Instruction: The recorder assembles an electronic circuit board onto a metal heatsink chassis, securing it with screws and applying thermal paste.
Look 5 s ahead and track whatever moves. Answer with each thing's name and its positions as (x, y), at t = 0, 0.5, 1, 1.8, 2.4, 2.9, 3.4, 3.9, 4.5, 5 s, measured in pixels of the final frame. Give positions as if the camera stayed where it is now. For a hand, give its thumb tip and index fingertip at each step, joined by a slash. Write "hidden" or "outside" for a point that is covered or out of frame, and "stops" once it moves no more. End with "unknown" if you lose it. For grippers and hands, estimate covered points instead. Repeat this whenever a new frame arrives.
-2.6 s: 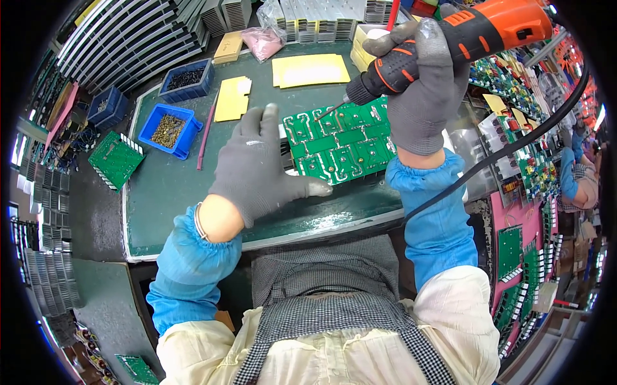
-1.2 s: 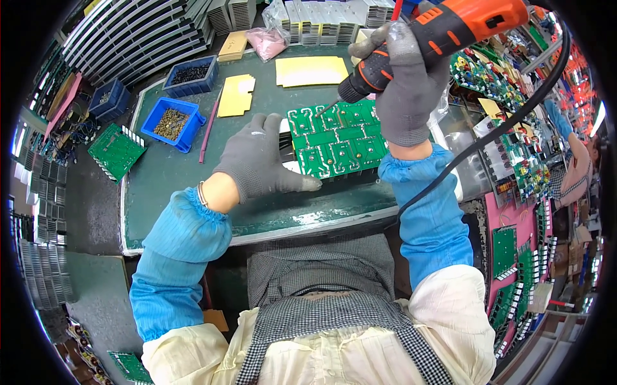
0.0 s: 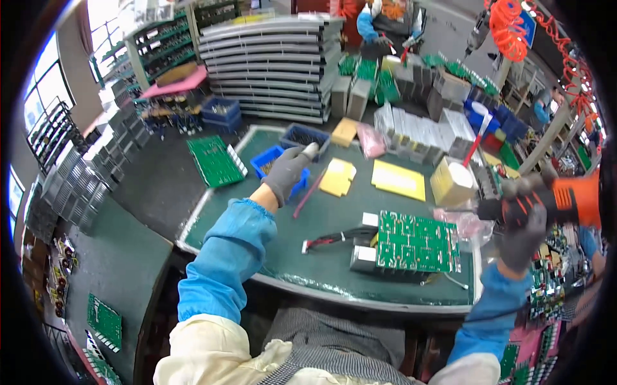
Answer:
orange and black electric screwdriver: (550, 202) (499, 295) (486, 282) stops
circuit board with aluminium heatsinks: (413, 244) (413, 244) (415, 243) (400, 243) (378, 251) (381, 250) (376, 248) (377, 249) (382, 225) (369, 221)
red-handled brush: (475, 144) (475, 144) (475, 144) (475, 144) (475, 144) (475, 144) (475, 144) (475, 144) (475, 144) (490, 136)
left hand: (319, 146)/(311, 151) (339, 223)/(336, 177) (335, 263)/(352, 207) (320, 216)/(338, 232) (324, 210)/(329, 255) (325, 234)/(311, 219) (329, 281)/(328, 222) (333, 280)/(340, 238) (346, 223)/(338, 232) (323, 205)/(324, 217)
right hand: (525, 207)/(532, 174) (501, 288)/(502, 276) (480, 260)/(482, 249) (452, 230)/(451, 225) (436, 255)/(435, 255) (440, 254)/(447, 242) (428, 251)/(434, 242) (429, 264)/(435, 250) (483, 169)/(483, 158) (483, 152)/(482, 133)

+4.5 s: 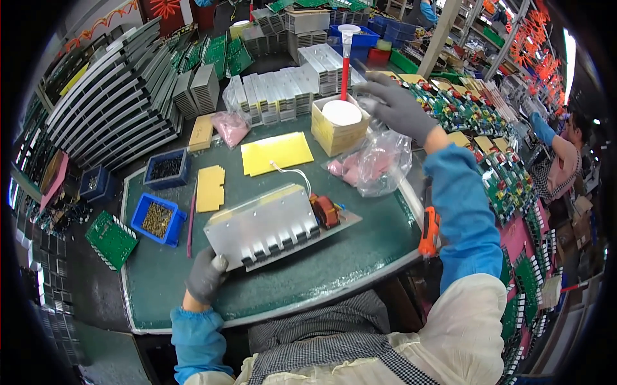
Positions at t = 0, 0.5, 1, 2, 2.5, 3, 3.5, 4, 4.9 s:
circuit board with aluminium heatsinks: (272, 226) (263, 222) (265, 226) (268, 209) stops
red-handled brush: (345, 72) (362, 58) (393, 80) (369, 120) (230, 161) (216, 174) (265, 157) (335, 134) (295, 147)
left hand: (223, 258)/(236, 254) (203, 241)/(219, 243) (203, 246)/(220, 252) (221, 233)/(236, 246) stops
right hand: (364, 103)/(360, 89) (362, 78)/(351, 59) (360, 93)/(359, 90) (341, 118)/(335, 98) (220, 194)/(217, 170) (212, 206)/(205, 185) (245, 188)/(251, 171) (304, 167)/(304, 151) (266, 179)/(272, 165)

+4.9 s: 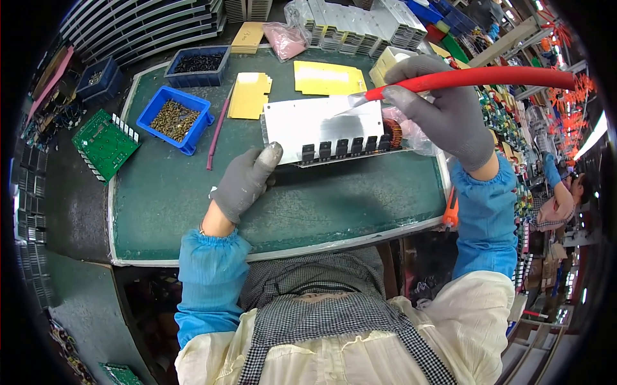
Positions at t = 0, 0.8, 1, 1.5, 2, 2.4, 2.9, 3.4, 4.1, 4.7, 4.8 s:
circuit board with aluminium heatsinks: (330, 132) (331, 162) (329, 178) (326, 180) (342, 186) (352, 204) (351, 204) (349, 206) (353, 206) (346, 208) (347, 208)
red-handled brush: (458, 79) (502, 86) (462, 68) (441, 92) (529, 106) (409, 116) (387, 115) (440, 126) (390, 125) (423, 129) (430, 130)
left hand: (276, 146)/(273, 166) (281, 196)/(273, 162) (285, 231)/(269, 160) (280, 228)/(267, 157) (282, 210)/(280, 149) (284, 217)/(284, 170) (283, 222)/(283, 172) (281, 221)/(284, 171) stops
right hand: (389, 93)/(393, 83) (465, 71)/(464, 58) (437, 69)/(435, 60) (428, 82)/(425, 72) (514, 96)/(502, 83) (397, 110)/(381, 108) (366, 122)/(355, 121) (424, 130)/(415, 130) (375, 124)/(362, 130) (408, 123)/(402, 125) (417, 125)/(412, 130)

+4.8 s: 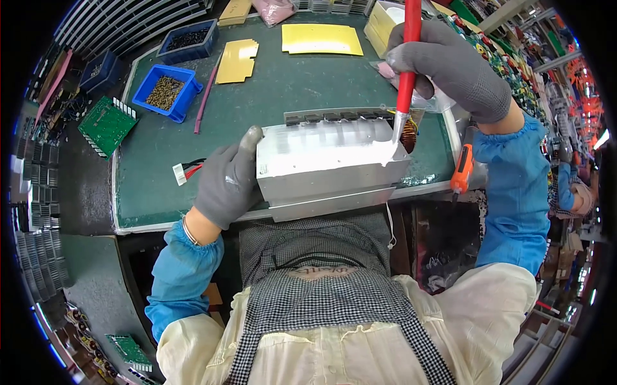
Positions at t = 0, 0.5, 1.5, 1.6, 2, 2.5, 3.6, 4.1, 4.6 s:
circuit board with aluminium heatsinks: (334, 164) (337, 165) (331, 166) (331, 167) (335, 151) (324, 135) (328, 123) (329, 126) (330, 119)
red-handled brush: (409, 63) (313, 58) (433, 75) (442, 79) (444, 51) (536, 64) (450, 15) stops
left hand: (265, 177)/(256, 124) (265, 177)/(258, 127) (265, 181)/(247, 128) (264, 181)/(247, 128) (267, 169)/(251, 115) (266, 178)/(262, 119) (268, 176)/(265, 120) (271, 178)/(264, 118) (269, 170)/(265, 112)
right hand: (391, 58)/(391, 67) (287, 66)/(295, 62) (423, 67)/(413, 72) (431, 73)/(421, 77) (424, 53)/(411, 62) (511, 38)/(508, 24) (456, 72)/(454, 62) (407, 90)/(408, 84) (423, 84)/(419, 74)

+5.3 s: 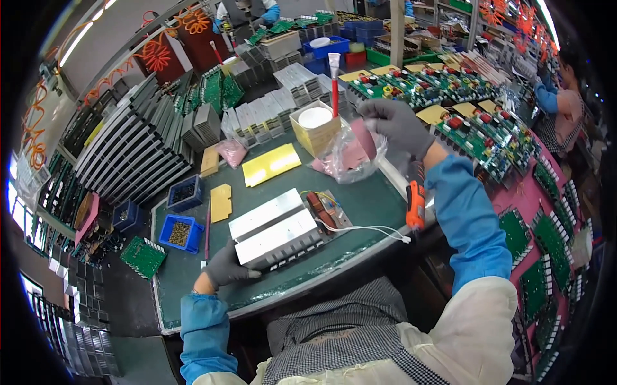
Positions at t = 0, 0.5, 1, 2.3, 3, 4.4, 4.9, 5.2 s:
pink thermal pad strip: (363, 138) (269, 197) (249, 254) (284, 262) (282, 249) stops
left hand: (259, 277)/(245, 233) (229, 240)/(219, 190) (249, 232)/(265, 217) (261, 274)/(256, 274) (261, 261)/(251, 270) (260, 260)/(245, 267) stops
right hand: (369, 126)/(359, 113) (284, 168)/(267, 143) (236, 216)/(230, 186) (312, 248)/(313, 234) (309, 236)/(316, 218) (305, 244)/(329, 214) (289, 247)/(315, 205) (356, 200)/(374, 178)

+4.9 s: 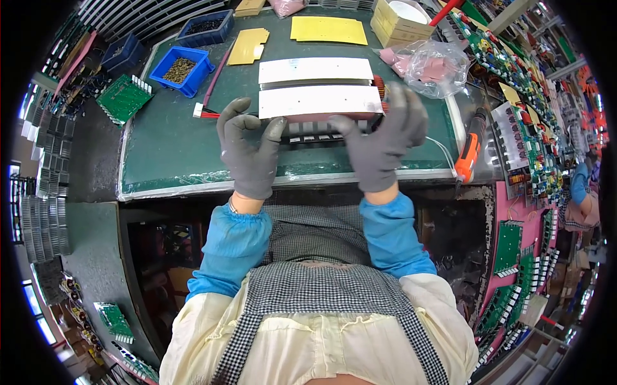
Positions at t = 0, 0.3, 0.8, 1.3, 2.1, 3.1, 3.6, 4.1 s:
pink thermal pad strip: hidden hidden hidden hidden hidden (441, 39) (346, 41) (318, 30)
left hand: (283, 122)/(258, 123) (276, 126)/(254, 124) (260, 128)/(245, 118) (259, 127)/(246, 117) (257, 125)/(247, 117) (273, 113)/(243, 81) (326, 49)/(333, 41) (287, 31)/(296, 32)
right hand: (331, 120)/(393, 86) (442, 110)/(468, 102) (427, 75)/(425, 71) (434, 74)/(431, 67) (424, 77)/(422, 71) (450, 36)/(439, 17) (340, 27)/(324, 5) (345, 30)/(322, 8)

